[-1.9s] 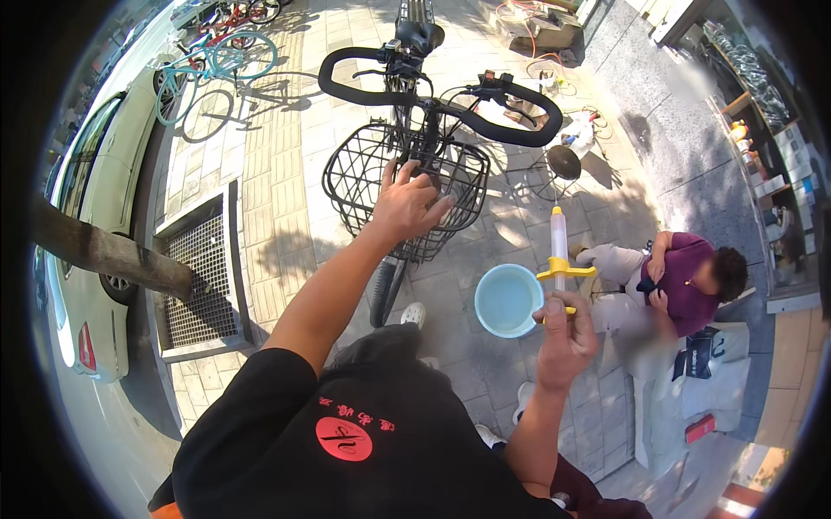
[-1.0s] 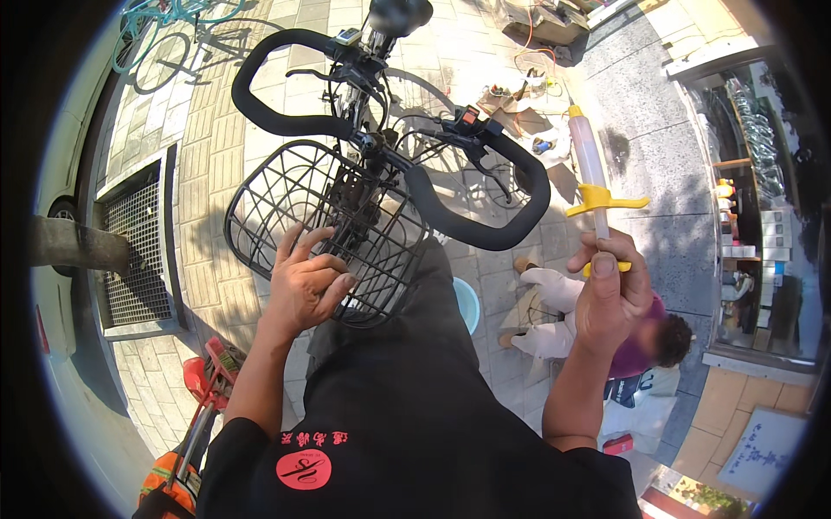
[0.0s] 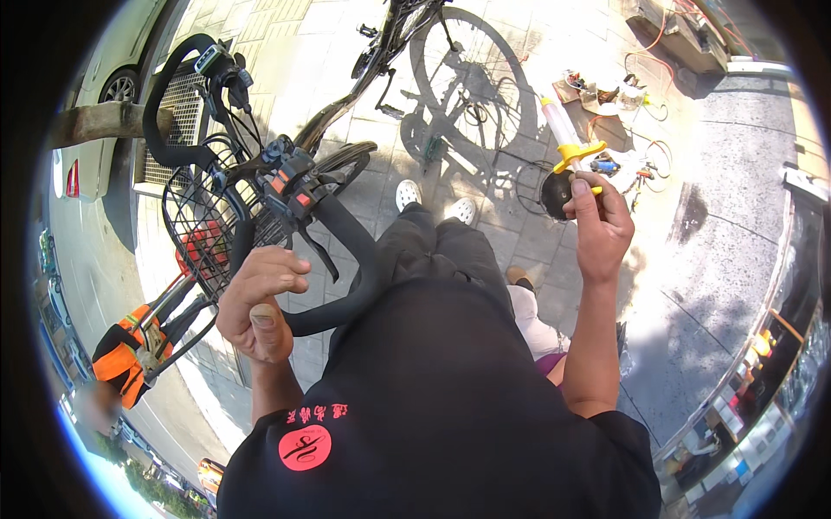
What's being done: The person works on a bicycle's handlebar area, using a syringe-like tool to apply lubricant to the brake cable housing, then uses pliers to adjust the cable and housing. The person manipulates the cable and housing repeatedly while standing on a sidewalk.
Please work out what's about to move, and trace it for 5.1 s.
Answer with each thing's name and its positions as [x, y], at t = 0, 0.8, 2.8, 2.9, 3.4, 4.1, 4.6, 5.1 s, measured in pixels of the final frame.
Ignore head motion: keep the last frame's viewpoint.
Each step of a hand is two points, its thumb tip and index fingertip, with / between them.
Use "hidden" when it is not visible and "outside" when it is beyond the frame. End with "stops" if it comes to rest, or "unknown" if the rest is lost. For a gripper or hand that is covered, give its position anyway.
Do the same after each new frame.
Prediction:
syringe with yellow grips: [569, 147] [577, 161] [497, 148] [507, 140] [542, 152] [601, 228] [621, 226] [584, 238]
red-handled screwdriver: hidden hidden hidden hidden [651, 180] [647, 180] [644, 179] [625, 176]
left hand: [264, 319]/[288, 278] [524, 273]/[512, 262] [505, 160]/[495, 146] [513, 151]/[503, 138] [543, 162]/[537, 163] [608, 234]/[604, 234] [612, 234]/[623, 231] [567, 249]/[580, 238]
right hand: [579, 185]/[577, 174] [586, 188]/[582, 179] [610, 179]/[605, 193] [623, 185]/[616, 189] [649, 185]/[649, 186] [625, 183]/[625, 182] [645, 180]/[647, 186] [636, 188]/[625, 187]

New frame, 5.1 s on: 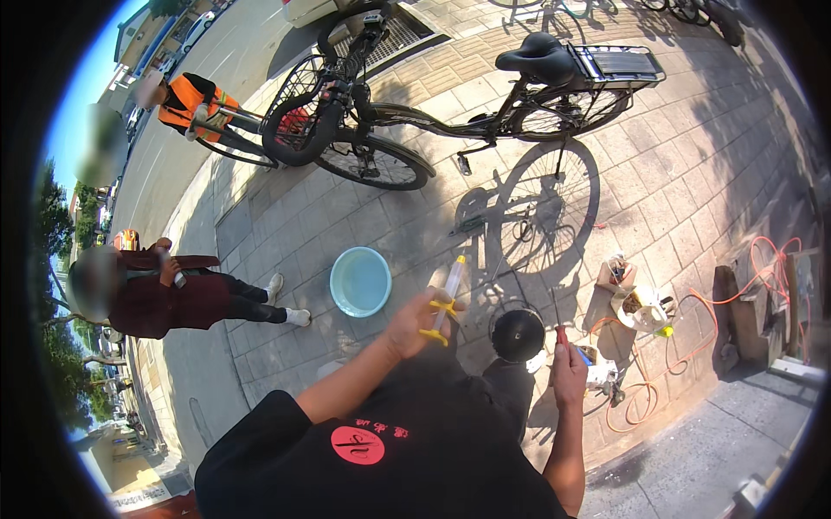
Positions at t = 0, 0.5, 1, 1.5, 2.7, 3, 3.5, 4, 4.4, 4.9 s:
syringe with yellow grips: [448, 297] [306, 180] [252, 98] [293, 86] [283, 88] stops
red-handled screwdriver: [561, 332] [458, 238] [470, 159] [505, 115] [309, 61] [299, 65] [302, 73] [320, 77] [302, 73] [291, 81]
left hand: [427, 289]/[448, 298] [285, 206]/[317, 199] [266, 104]/[264, 104] [301, 94]/[297, 83] [287, 58]/[298, 51] [277, 73]/[285, 64] [278, 74]/[286, 64] [308, 70]/[299, 56] [279, 75]/[295, 68] [277, 87]/[296, 76]
right hand: [559, 346]/[554, 344] [457, 250]/[457, 258] [471, 167]/[468, 175] [500, 119]/[496, 129] [339, 48]/[342, 57] [330, 46]/[335, 50] [343, 36]/[342, 50] [351, 28]/[355, 51] [325, 32]/[340, 50] [298, 62]/[302, 54]

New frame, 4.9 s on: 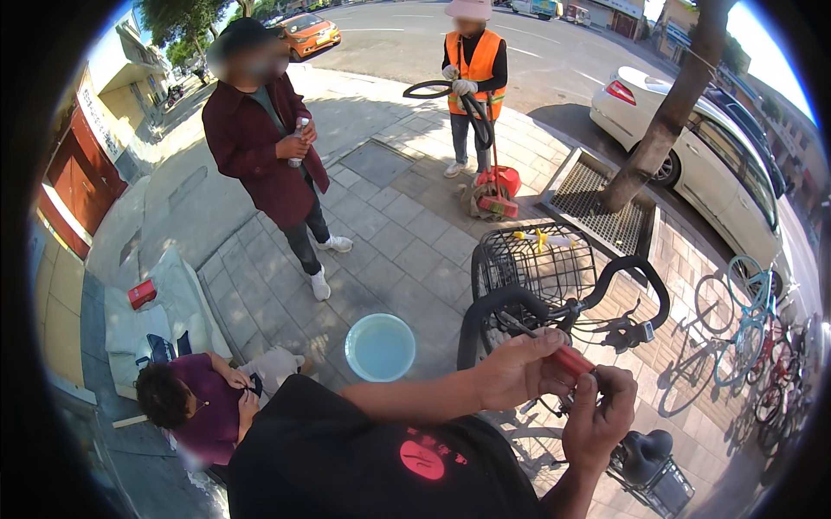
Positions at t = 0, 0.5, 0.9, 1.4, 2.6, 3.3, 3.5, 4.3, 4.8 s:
red-handled screwdriver: [560, 354] [554, 348] [548, 335] [537, 329] [543, 348] [609, 369] [586, 369] [627, 366] [618, 369]
left hand: [548, 328]/[567, 342] [543, 322]/[564, 348] [537, 310]/[554, 337] [539, 305]/[551, 327] [544, 317]/[563, 349] [559, 339]/[578, 372] [554, 335]/[577, 356] [565, 341]/[585, 355] [568, 333]/[580, 341]
right hand: [584, 377]/[595, 372] [565, 373]/[568, 355] [560, 353]/[564, 333] [541, 364]/[522, 336] [589, 326]/[581, 317] [646, 337]/[615, 349] [618, 362]/[607, 361] [678, 349]/[649, 356] [670, 370]/[639, 366]

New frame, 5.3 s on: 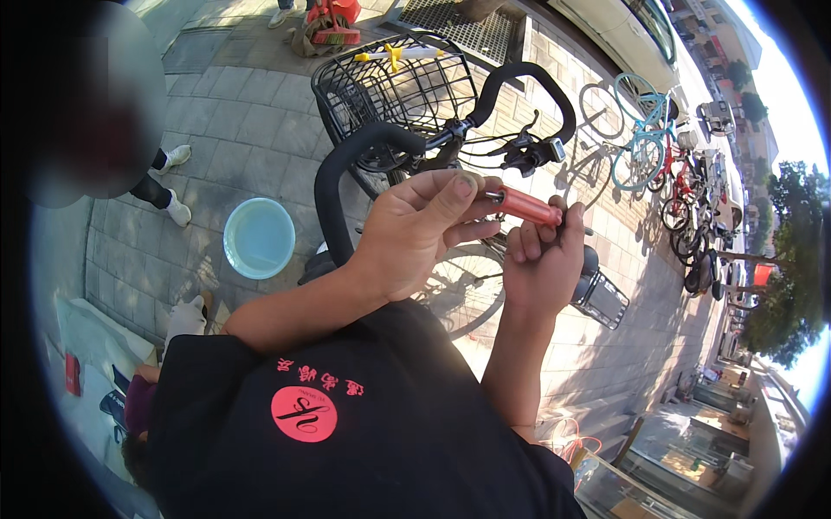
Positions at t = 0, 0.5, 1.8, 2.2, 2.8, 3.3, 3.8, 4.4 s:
red-handled screwdriver: [538, 210] [501, 217] [529, 223] [503, 218] [479, 210] [478, 215] [485, 218] [479, 214]
small metal screwdriver bit: [493, 196] hidden [486, 215] hidden hidden hidden hidden hidden
left hand: [458, 178]/[482, 181] [458, 185]/[478, 190] [475, 216]/[485, 205] [469, 206]/[471, 194] [464, 194]/[461, 182] [473, 198]/[474, 189] [492, 206]/[488, 190] [494, 206]/[494, 191]
right hand: [582, 209]/[550, 203] [531, 203]/[514, 212] [570, 215]/[541, 212] [530, 210]/[508, 212] [501, 206]/[482, 206] [486, 209]/[472, 218] [488, 210]/[475, 215] [482, 206]/[469, 209]

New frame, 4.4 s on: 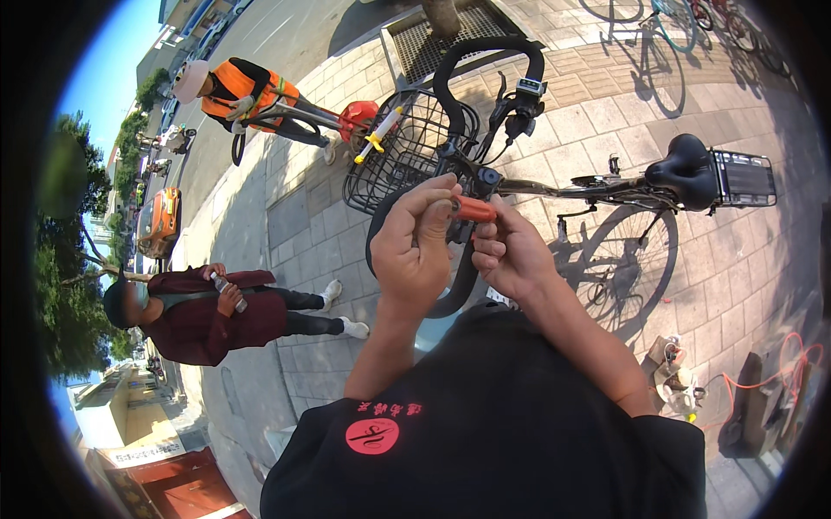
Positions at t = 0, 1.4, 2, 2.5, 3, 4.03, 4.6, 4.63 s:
red-handled screwdriver: [478, 210] [490, 208] [496, 209] [519, 213] [531, 211] [545, 199] [529, 158] [529, 158]
left hand: [448, 206]/[448, 192] [447, 202]/[442, 199] [449, 211]/[449, 208] [437, 202]/[457, 193] [460, 205]/[486, 198] [486, 213]/[515, 206] [487, 201]/[517, 201] [487, 202]/[519, 202]
right hand: [502, 194]/[485, 208] [517, 196]/[498, 206] [531, 193]/[508, 204] [538, 194]/[525, 204] [548, 194]/[529, 204] [570, 167]/[544, 187] [515, 93]/[520, 133] [516, 92]/[522, 134]

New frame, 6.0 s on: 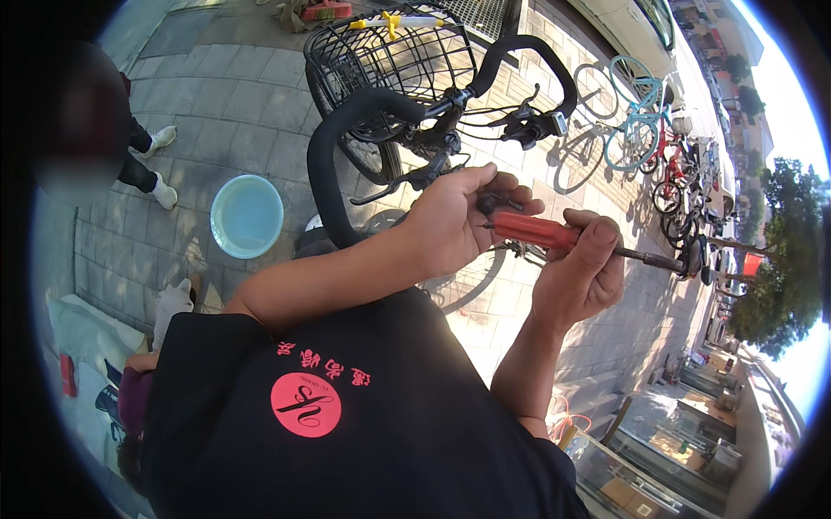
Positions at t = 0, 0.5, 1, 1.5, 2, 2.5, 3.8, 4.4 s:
red-handled screwdriver: [565, 237] [578, 216] [515, 243] [506, 236] [509, 257] [493, 235] [445, 175] [446, 181]
small black screwdriver end cap: [487, 204] [482, 202] [484, 191] hidden hidden hidden [319, 135] [320, 137]
small metal screwdriver bit: [487, 226] [502, 201] hidden hidden hidden hidden [411, 141] [414, 151]
left hand: [486, 167]/[510, 182] [480, 159]/[510, 178] [484, 156]/[513, 161] [484, 179]/[505, 183] [498, 240]/[490, 261] [465, 191]/[474, 226] [311, 99]/[358, 102] [313, 100]/[362, 105]
right hand: [607, 214]/[565, 210] [628, 201]/[581, 203] [508, 214]/[499, 208] [495, 238]/[505, 235] [500, 258]/[509, 254] [478, 227]/[490, 214] [441, 186]/[450, 179] [443, 188]/[449, 182]

